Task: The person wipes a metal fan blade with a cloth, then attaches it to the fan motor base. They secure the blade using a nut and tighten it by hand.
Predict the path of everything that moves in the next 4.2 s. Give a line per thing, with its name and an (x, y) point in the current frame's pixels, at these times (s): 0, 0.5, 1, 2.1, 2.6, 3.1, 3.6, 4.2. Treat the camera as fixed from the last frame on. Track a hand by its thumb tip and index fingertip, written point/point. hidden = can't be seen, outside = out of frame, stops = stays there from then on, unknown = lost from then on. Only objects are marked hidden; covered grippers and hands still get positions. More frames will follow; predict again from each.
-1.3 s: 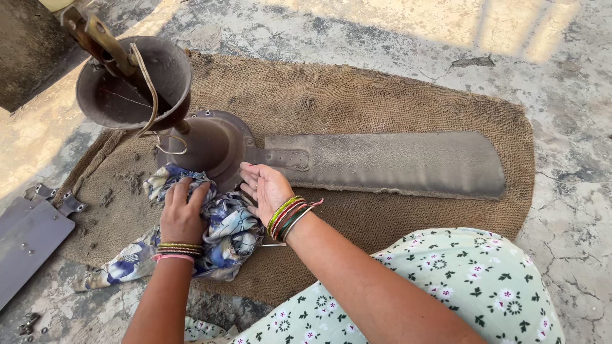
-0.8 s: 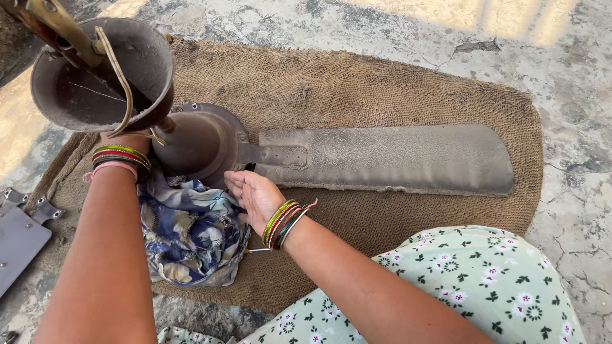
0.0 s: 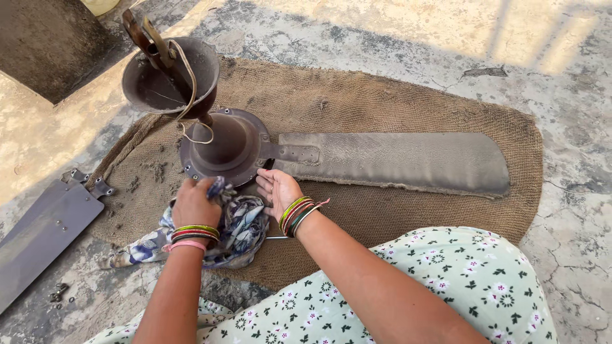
blue and white floral cloth: (228, 229) (213, 218) (213, 225) (229, 220) (230, 235) (232, 224) stops
left hand: (212, 199)/(213, 182) (271, 185)/(268, 175) (268, 188)/(274, 182) (298, 175)/(297, 159) (239, 197)/(226, 184) (261, 185)/(234, 171) (210, 141)/(174, 132) (213, 125)/(197, 127)
right hand: (268, 170)/(257, 169) (291, 172)/(281, 176) (343, 146)/(337, 147) (361, 132)/(353, 137) (345, 155)/(339, 158) (334, 160)/(332, 161) (338, 162)/(339, 161) (335, 173)/(335, 174)

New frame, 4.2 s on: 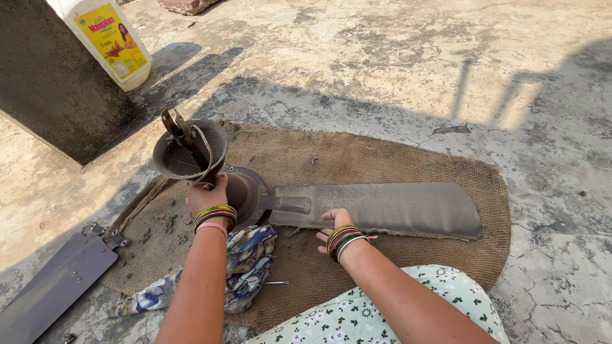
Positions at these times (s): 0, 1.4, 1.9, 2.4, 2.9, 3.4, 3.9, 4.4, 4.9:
brown ceiling fan motor with downrod and one attached blade: (234, 194) (227, 189) (229, 190) (231, 187) (246, 188) (349, 186) (346, 186) (350, 183) (343, 185)
left hand: (225, 176)/(211, 178) (206, 166)/(194, 167) (209, 163)/(191, 165) (213, 159)/(198, 158) (239, 156)/(227, 155) (348, 142)/(335, 138) (353, 157)/(337, 154) (268, 213)/(250, 199) (307, 215)/(299, 189)
right hand: (326, 216)/(327, 217) (262, 210)/(269, 204) (250, 203)/(269, 181) (244, 206)/(251, 213) (268, 196)/(268, 196) (375, 171)/(373, 173) (369, 172)/(378, 163) (336, 175)/(363, 152) (337, 159)/(346, 147)

